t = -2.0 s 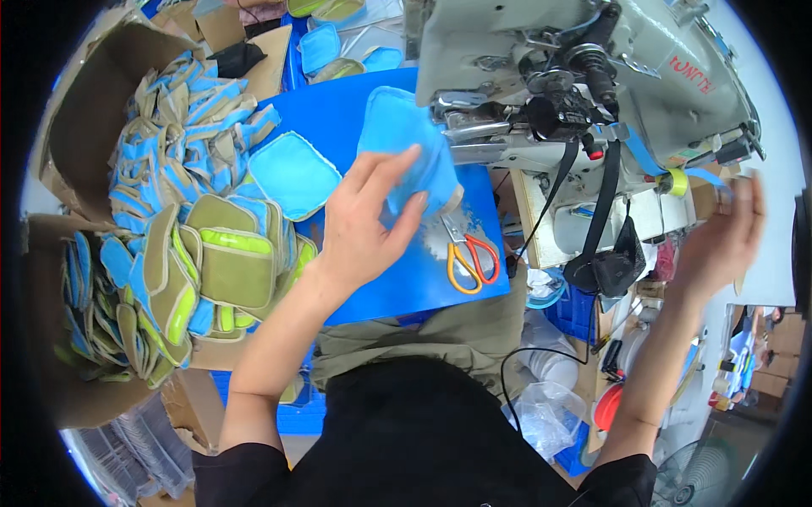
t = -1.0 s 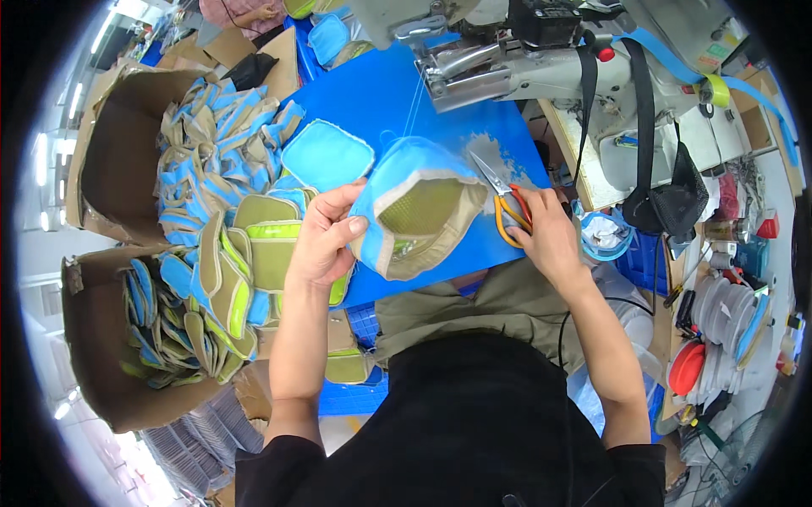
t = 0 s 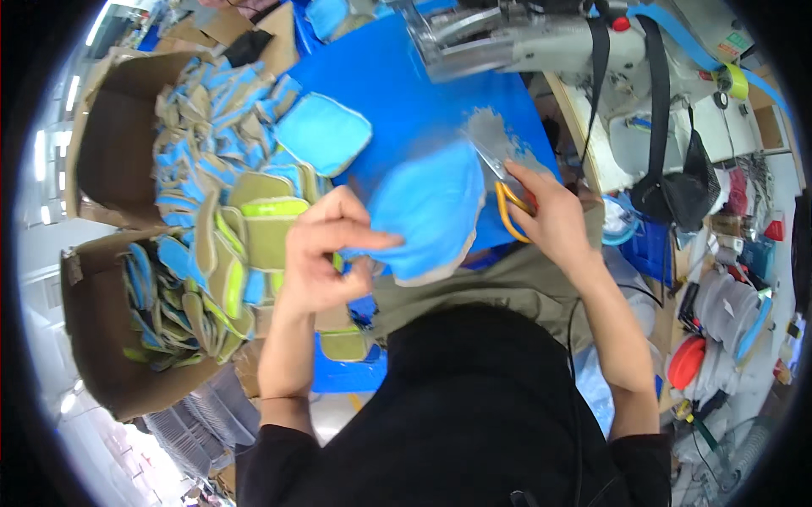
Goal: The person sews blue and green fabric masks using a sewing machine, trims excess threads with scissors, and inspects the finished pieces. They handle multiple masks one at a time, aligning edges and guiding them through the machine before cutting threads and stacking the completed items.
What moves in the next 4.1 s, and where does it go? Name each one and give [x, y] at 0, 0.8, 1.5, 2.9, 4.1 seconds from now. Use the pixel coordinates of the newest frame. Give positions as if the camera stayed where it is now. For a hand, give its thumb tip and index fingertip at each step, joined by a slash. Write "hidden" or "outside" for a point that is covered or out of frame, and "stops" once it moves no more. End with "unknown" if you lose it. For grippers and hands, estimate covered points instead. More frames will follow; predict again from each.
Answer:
blue and olive sewn fabric pouch: [425, 212] [445, 249] [454, 313] hidden hidden
scissors with red and yellow handles: [506, 190] [496, 176] [496, 176] [505, 174] [491, 175]
left hand: [366, 263]/[393, 237] [404, 282]/[382, 224] [410, 281]/[451, 283] [371, 125]/[369, 113] [110, 160]/[121, 138]
right hand: [515, 209]/[513, 167] [496, 231]/[488, 208] [469, 246]/[497, 265] [527, 210]/[532, 176] [502, 192]/[511, 156]

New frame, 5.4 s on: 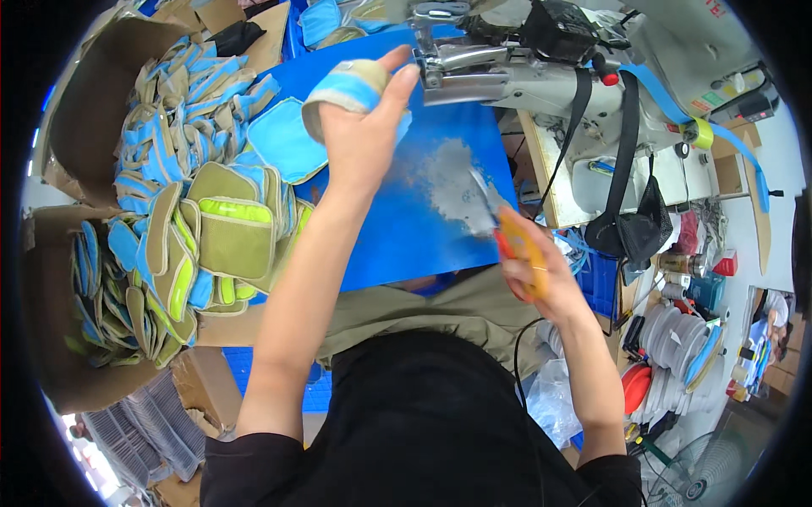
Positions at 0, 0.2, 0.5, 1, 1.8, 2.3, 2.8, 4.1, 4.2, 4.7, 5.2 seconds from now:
scissors with red and yellow handles: [507, 238] [610, 236] [653, 184] [652, 174] [655, 173] [661, 171] [665, 163] [648, 195] [628, 196] [586, 185] [551, 194]
blue and beige zippered fabric loop: [351, 95] [367, 83] [387, 97] [404, 108] [408, 111] [408, 111] [372, 212] [381, 206] stops
left hand: [412, 70]/[400, 50] [413, 62]/[406, 64] [402, 68]/[398, 71] [400, 68]/[400, 64] [406, 70]/[402, 63] [404, 72]/[399, 61] [370, 153]/[371, 155] [370, 159]/[361, 150] [376, 159]/[365, 147] [373, 170]/[361, 154] [373, 172]/[363, 157]
right hand: [509, 267]/[507, 213] [617, 254]/[589, 190] [668, 173]/[620, 127] [664, 158]/[618, 122] [668, 161]/[625, 129] [678, 155]/[658, 156] [679, 148]/[668, 157] [674, 196]/[634, 164] [653, 201]/[590, 139] [599, 182]/[544, 127] [538, 198]/[514, 131]

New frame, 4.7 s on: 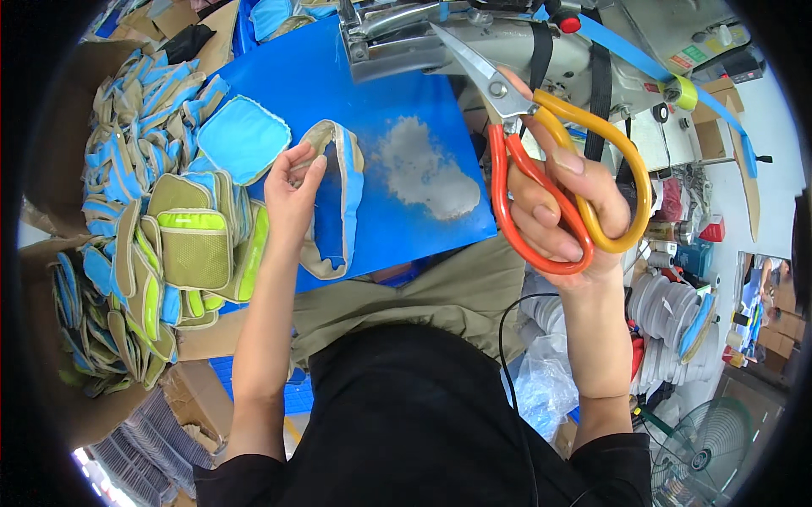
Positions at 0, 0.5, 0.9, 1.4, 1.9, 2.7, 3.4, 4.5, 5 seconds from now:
scissors with red and yellow handles: [543, 152] [495, 171] [518, 178] [497, 172] [481, 174] [479, 181] [466, 191] [470, 198] [462, 176]
left hand: [322, 161]/[310, 146] [323, 163]/[313, 149] [322, 167]/[313, 152] [322, 166]/[311, 155] [320, 167]/[309, 156] [319, 167]/[310, 154] [347, 85]/[321, 60] [369, 53]/[347, 39] [362, 54]/[356, 54]
right hand: [565, 148]/[494, 90] [486, 175]/[458, 99] [519, 175]/[486, 101] [481, 164]/[485, 86] [464, 163]/[477, 88] [464, 178]/[457, 98] [453, 189]/[453, 101] [456, 217]/[440, 123] [452, 188]/[420, 112]

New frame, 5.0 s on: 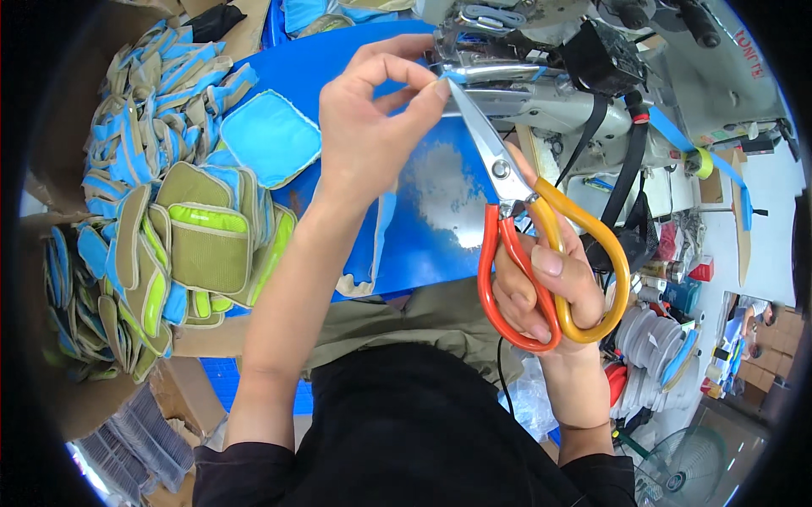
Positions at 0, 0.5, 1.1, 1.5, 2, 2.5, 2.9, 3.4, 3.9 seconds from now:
scissors with red and yellow handles: [533, 234] [484, 245] [479, 237] [488, 250] [463, 207] stops
blue and beige zippered fabric loop: [370, 238] [370, 238] [370, 238] [370, 238] [358, 227] [351, 276] [384, 337] [381, 313] [375, 311]
left hand: [443, 88]/[436, 85] [447, 81]/[433, 74] [450, 79]/[440, 77] [309, 125]/[297, 113] [392, 194]/[380, 194] [262, 124]/[290, 106] [236, 144]/[271, 126] [359, 264]/[381, 243] [320, 257]/[332, 225]
right hand: [542, 255]/[497, 163] [457, 256]/[479, 165] [452, 242]/[473, 160] [455, 271]/[482, 199] [416, 240]/[431, 207] [373, 343]/[374, 329] [439, 359]/[446, 356] [384, 312]/[386, 301] [387, 313]/[390, 302]

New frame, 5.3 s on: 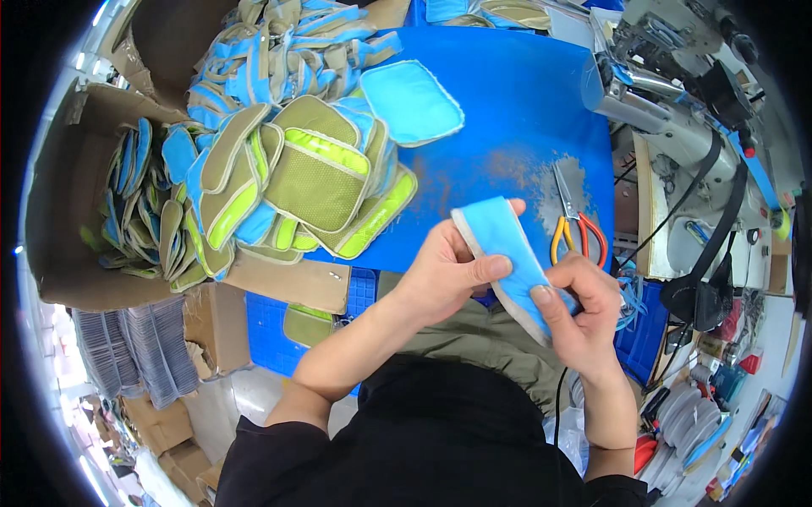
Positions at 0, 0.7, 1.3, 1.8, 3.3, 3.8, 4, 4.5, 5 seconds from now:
blue and beige zippered fabric loop: [510, 264] [534, 289] [493, 332] [559, 309] [538, 300] [552, 317] [545, 324] [544, 371] [566, 379]
square fabric panel, blue on one side and olive on the other: [411, 103] [444, 59] [435, 163] [537, 221] [536, 232] [541, 255] [535, 262] [537, 299] [564, 300]
left hand: [508, 259]/[515, 211] [391, 70]/[398, 48] [410, 191]/[421, 164] [473, 215]/[475, 201] [508, 234]/[505, 224] [513, 259]/[494, 261] [499, 271]/[479, 274] [502, 310]/[471, 318] [526, 300]/[501, 306]
right hand: [532, 290]/[541, 290] [537, 360]/[530, 347] [516, 368]/[517, 353] [594, 270]/[600, 259] [558, 286]/[565, 278] [565, 299]/[578, 298] [562, 303]/[580, 308] [567, 333]/[589, 351] [591, 335]/[604, 332]

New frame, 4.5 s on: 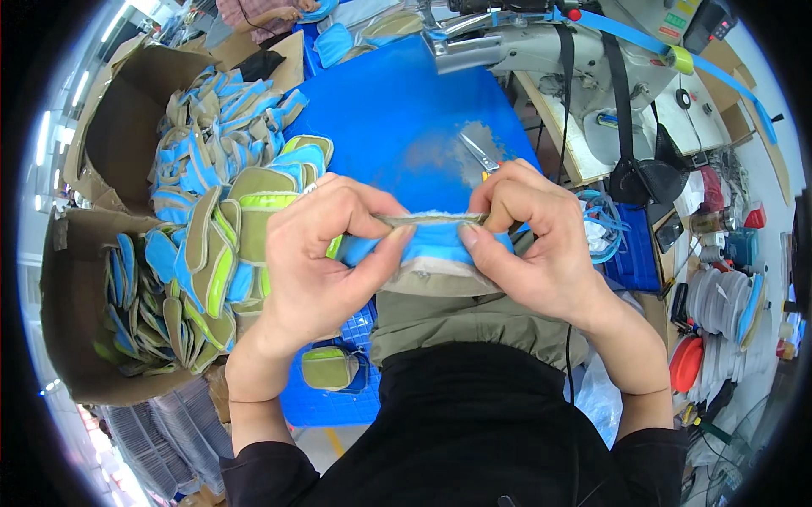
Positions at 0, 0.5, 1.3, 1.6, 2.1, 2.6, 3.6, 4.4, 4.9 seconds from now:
blue and beige zippered fabric loop: [434, 253] [451, 237] [433, 39] [426, 32] [434, 37] [421, 44] [433, 21] [448, 20] [448, 20]
square fabric panel, blue on one side and olive on the other: [433, 219] [444, 202] [484, 129] [474, 122] [460, 112] [450, 111] [474, 90] [468, 66] [468, 66]
left hand: [400, 234]/[371, 243] [403, 213]/[375, 218] [410, 70]/[404, 61] [408, 45]/[407, 30] [399, 5]/[404, 3] outside [449, 56]/[447, 64] [399, 59]/[372, 41] outside
right hand: [473, 235]/[503, 241] [480, 220]/[494, 214] [444, 101]/[428, 99] [443, 73]/[425, 77] [446, 52]/[432, 61] [433, 52]/[420, 61] [458, 67]/[444, 71] [507, 111]/[503, 96] [518, 124]/[512, 106]

